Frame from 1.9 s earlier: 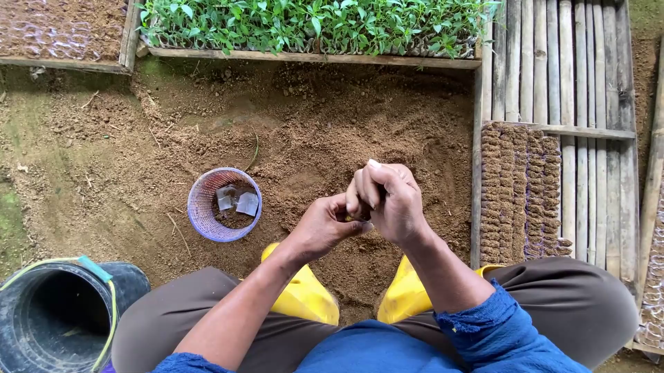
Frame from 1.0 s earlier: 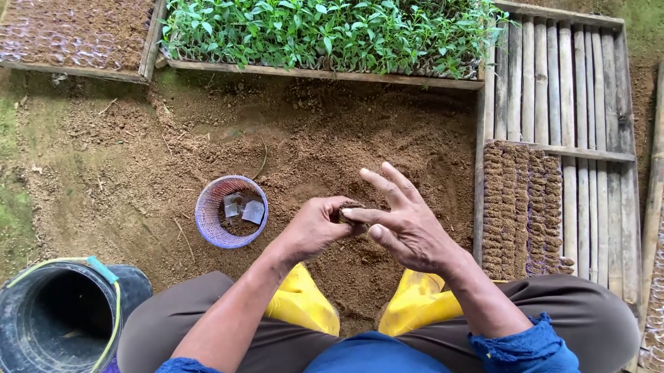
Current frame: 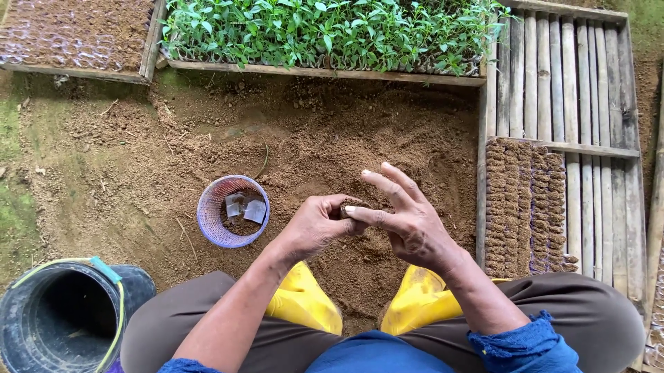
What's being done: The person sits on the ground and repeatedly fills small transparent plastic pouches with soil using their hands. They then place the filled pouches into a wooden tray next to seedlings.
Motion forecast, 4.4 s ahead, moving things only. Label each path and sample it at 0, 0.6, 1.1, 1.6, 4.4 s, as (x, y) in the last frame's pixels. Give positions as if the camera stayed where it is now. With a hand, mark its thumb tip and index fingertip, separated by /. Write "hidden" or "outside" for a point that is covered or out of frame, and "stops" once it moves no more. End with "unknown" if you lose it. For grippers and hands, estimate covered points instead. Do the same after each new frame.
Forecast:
small clear plastic soil pouch: (352, 210) (350, 213) (351, 215) (337, 217) hidden
left hand: (363, 228)/(365, 208) (362, 234)/(365, 207) (349, 233)/(359, 172) (344, 236)/(342, 175) (293, 206)/(314, 201)
right hand: (398, 212)/(348, 211) (396, 210)/(348, 206) (362, 228)/(362, 204) (355, 218)/(358, 221) (578, 261)/(562, 245)

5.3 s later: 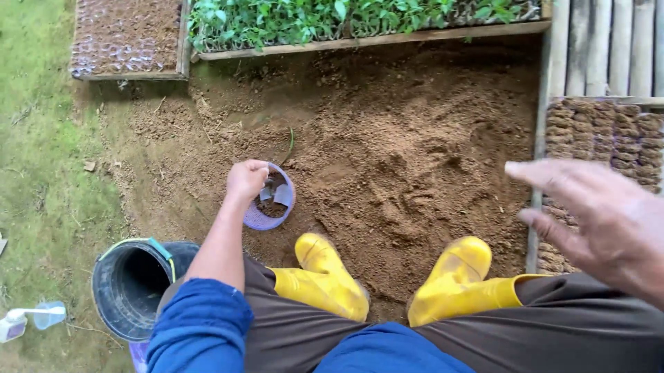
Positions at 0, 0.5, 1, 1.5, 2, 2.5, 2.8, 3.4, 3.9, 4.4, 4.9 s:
small clear plastic soil pouch: hidden hidden (284, 173) (395, 196) (396, 224) (398, 226) (396, 229) (399, 222) (401, 213) (398, 218) (401, 218)
left hand: (264, 175)/(268, 168) (286, 191)/(279, 194) (277, 174)/(280, 177) (381, 199)/(380, 199) (398, 222)/(396, 216) (402, 218)/(403, 216) (398, 214)/(399, 218) (395, 201)/(401, 224) (393, 205)/(399, 211) (385, 199)/(398, 210) (387, 209)/(398, 216)
right hand: (524, 215)/(513, 162) (520, 199)/(513, 160) (510, 205)/(505, 165) (414, 212)/(408, 200) (401, 226)/(400, 229) (402, 219)/(402, 221) (402, 216)/(403, 225) (423, 199)/(410, 221) (403, 220)/(405, 224) (405, 210)/(400, 222) (412, 211)/(408, 222)

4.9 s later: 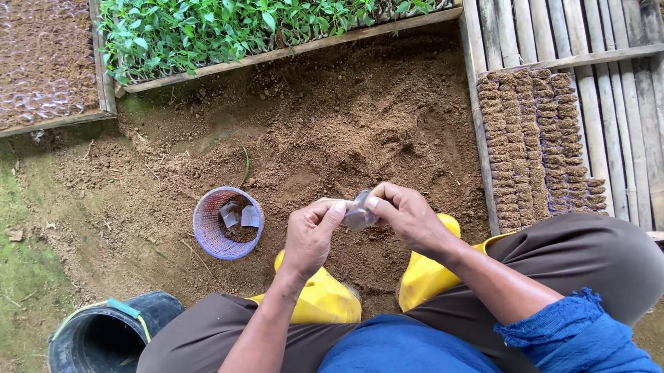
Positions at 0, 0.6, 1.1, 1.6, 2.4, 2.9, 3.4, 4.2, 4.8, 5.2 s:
left hand: (344, 207)/(356, 210) (353, 213)/(343, 196) (351, 208)/(340, 196) (348, 209)/(359, 211) (351, 206)/(351, 208) (354, 207)/(358, 204) (362, 210)/(362, 209) (345, 203)/(354, 204) (352, 201)/(361, 196) (341, 205)/(359, 196)
right hand: (368, 202)/(367, 213) (363, 218)/(363, 223) (360, 211)/(365, 211) (362, 211)/(366, 215) (367, 204)/(367, 210) (368, 205)/(366, 212) (368, 206)/(367, 213) (367, 202)/(369, 208) (376, 205)/(376, 219) (376, 205)/(378, 218)

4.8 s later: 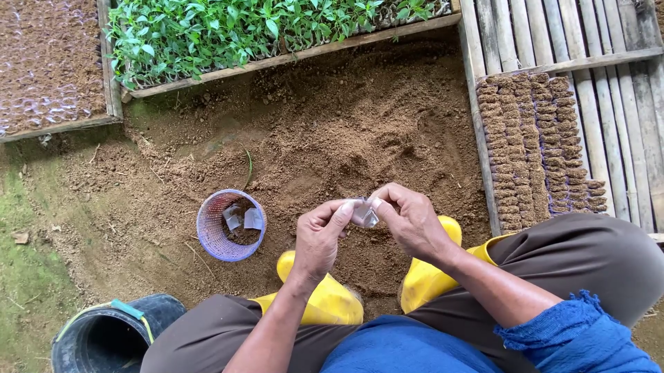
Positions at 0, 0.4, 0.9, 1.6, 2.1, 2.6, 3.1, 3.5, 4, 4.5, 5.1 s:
small clear plastic soil pouch: (362, 212) (362, 210) (358, 211) (287, 194) (303, 188) (317, 191) (329, 198) (326, 197) (322, 195) (319, 194) (317, 191)
left hand: (353, 202)/(362, 198) (343, 205)/(361, 197) (338, 202)/(363, 199) (301, 211)/(294, 197) (316, 209)/(306, 185) (330, 210)/(321, 195) (339, 215)/(330, 203) (343, 217)/(334, 206) (343, 216)/(334, 201) (314, 210)/(325, 196) (327, 209)/(308, 179)
right hand: (377, 206)/(377, 220) (378, 206)/(379, 219) (376, 207)/(377, 220) (376, 140)/(373, 129) (340, 170)/(342, 142) (346, 161)/(345, 160) (335, 130)/(327, 157) (321, 155)/(330, 183) (312, 172)/(315, 199) (318, 207)/(307, 194) (309, 205)/(305, 193)

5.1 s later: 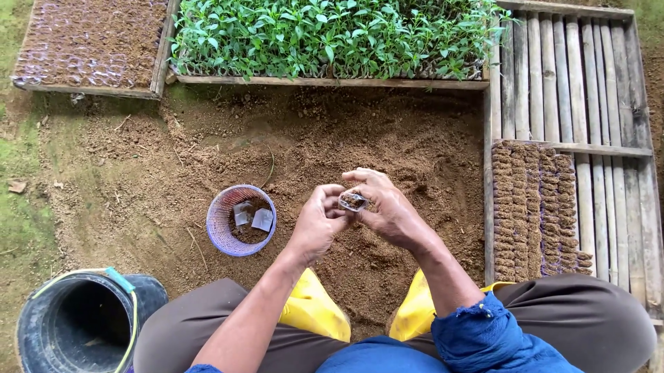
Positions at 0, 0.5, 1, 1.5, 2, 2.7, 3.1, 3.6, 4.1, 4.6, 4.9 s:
small clear plastic soil pouch: (353, 201) (355, 205) (353, 204) (354, 204) (345, 203) (345, 200) (347, 206) (359, 216) (362, 221) (362, 219) (362, 212)
left hand: (356, 220)/(343, 188) (361, 216)/(358, 191) (366, 218)/(362, 199) (364, 219)/(361, 195) (358, 217)/(354, 192) (357, 211)/(354, 187) (355, 220)/(353, 195) (362, 231)/(363, 207) (367, 237)/(366, 220) (370, 238)/(367, 221) (370, 233)/(370, 202)
right hand: (346, 211)/(343, 199) (349, 220)/(339, 202) (388, 203)/(351, 199) (387, 198)/(348, 184) (368, 232)/(372, 208) (367, 239)/(368, 231) (380, 172)/(370, 189) (389, 150)/(384, 182) (369, 163)/(371, 197) (363, 174)/(370, 210) (375, 184)/(342, 191)

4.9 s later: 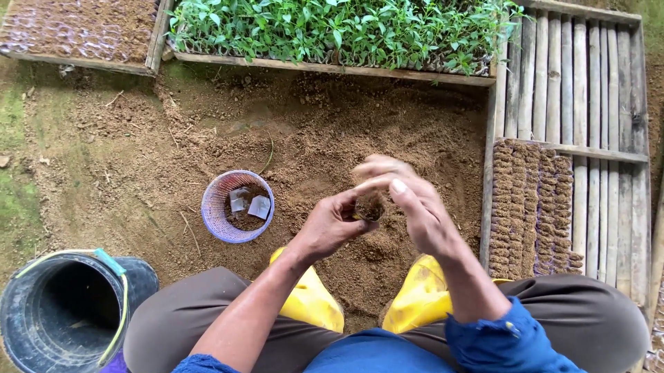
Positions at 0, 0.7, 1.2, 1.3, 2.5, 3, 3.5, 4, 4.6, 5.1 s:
small clear plastic soil pouch: (367, 207) (358, 207) (355, 207) (354, 207) (354, 214) (354, 221) (357, 217) (358, 221) stops
left hand: (374, 229)/(376, 198) (372, 225)/(371, 202) (361, 224)/(362, 202) (358, 223)/(360, 201) (360, 236)/(363, 214) (360, 241)/(368, 223) (364, 237)/(366, 188) (364, 237)/(363, 180) stops
right hand: (392, 181)/(355, 186) (380, 210)/(366, 211) (381, 223)/(355, 204) (375, 230)/(350, 210) (382, 233)/(353, 208) (373, 240)/(347, 215) (366, 231)/(371, 200) (366, 229)/(371, 215) (360, 231)/(371, 222) (360, 232)/(373, 224)

